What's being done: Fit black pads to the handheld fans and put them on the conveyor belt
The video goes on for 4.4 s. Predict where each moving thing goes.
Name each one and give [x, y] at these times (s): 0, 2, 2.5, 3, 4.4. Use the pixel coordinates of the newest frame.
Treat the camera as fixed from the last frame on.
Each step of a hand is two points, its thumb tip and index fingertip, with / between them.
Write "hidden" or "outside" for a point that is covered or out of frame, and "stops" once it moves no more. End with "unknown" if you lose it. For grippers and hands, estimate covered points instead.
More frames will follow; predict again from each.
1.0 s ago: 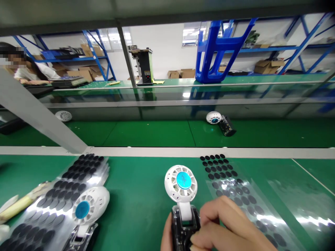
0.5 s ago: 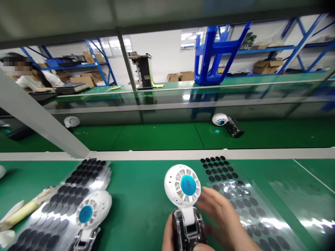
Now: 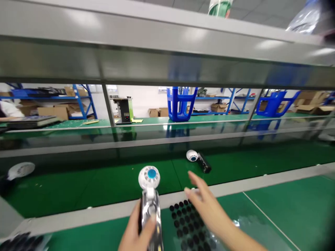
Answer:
white and black handheld fan: hidden outside outside outside [210, 248]

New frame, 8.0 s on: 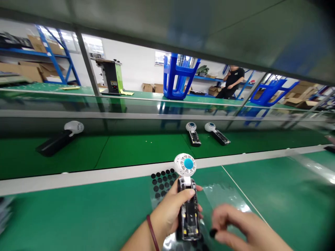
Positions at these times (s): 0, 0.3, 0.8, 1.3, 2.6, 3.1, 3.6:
white and black handheld fan: [187, 197] [186, 195] [185, 193] [184, 191] [181, 188] [190, 174] [174, 137]
round black pad: [213, 233] [188, 194] [185, 195] [184, 194] hidden hidden hidden
left hand: [194, 191]/[193, 185] [174, 176]/[193, 192] [178, 175]/[194, 180] [177, 174]/[192, 180] [175, 173]/[195, 182] [176, 177]/[189, 180] unknown
right hand: [212, 223]/[212, 223] [191, 193]/[191, 200] [188, 192]/[188, 199] [187, 193]/[188, 199] [185, 193]/[182, 182] [190, 161]/[187, 154] [172, 133]/[173, 131]

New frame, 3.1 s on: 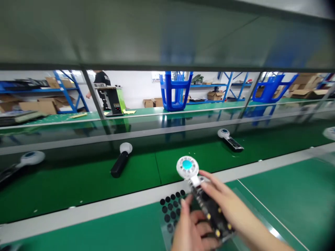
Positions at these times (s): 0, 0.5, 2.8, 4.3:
white and black handheld fan: [202, 197] [180, 153] [300, 138] [300, 138]
white and black handheld fan: [121, 159] [121, 159] [206, 230] [200, 217]
right hand: [199, 179]/[195, 171] [177, 147]/[177, 145] unknown

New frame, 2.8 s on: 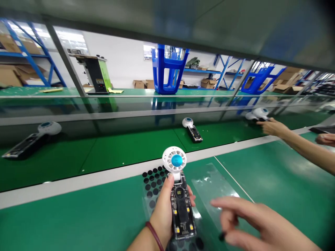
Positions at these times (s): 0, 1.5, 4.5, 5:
white and black handheld fan: [180, 193] [175, 182] [180, 129] [180, 129]
white and black handheld fan: [32, 139] [32, 139] [162, 172] [165, 171]
left hand: [171, 175]/[189, 187] [171, 175]/[182, 177] [174, 170]/[168, 168] [162, 165]/[170, 171]

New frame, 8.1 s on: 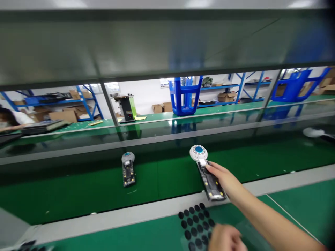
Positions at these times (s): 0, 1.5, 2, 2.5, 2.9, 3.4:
white and black handheld fan: [207, 174] [217, 167] stops
white and black handheld fan: [128, 169] outside outside [233, 246] [231, 239] [229, 235]
left hand: [226, 228]/[232, 225] [217, 222]/[215, 213] [216, 221]/[215, 214] unknown

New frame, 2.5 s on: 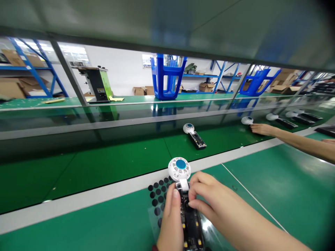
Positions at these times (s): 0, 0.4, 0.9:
white and black handheld fan: [186, 203] [187, 198] [186, 195]

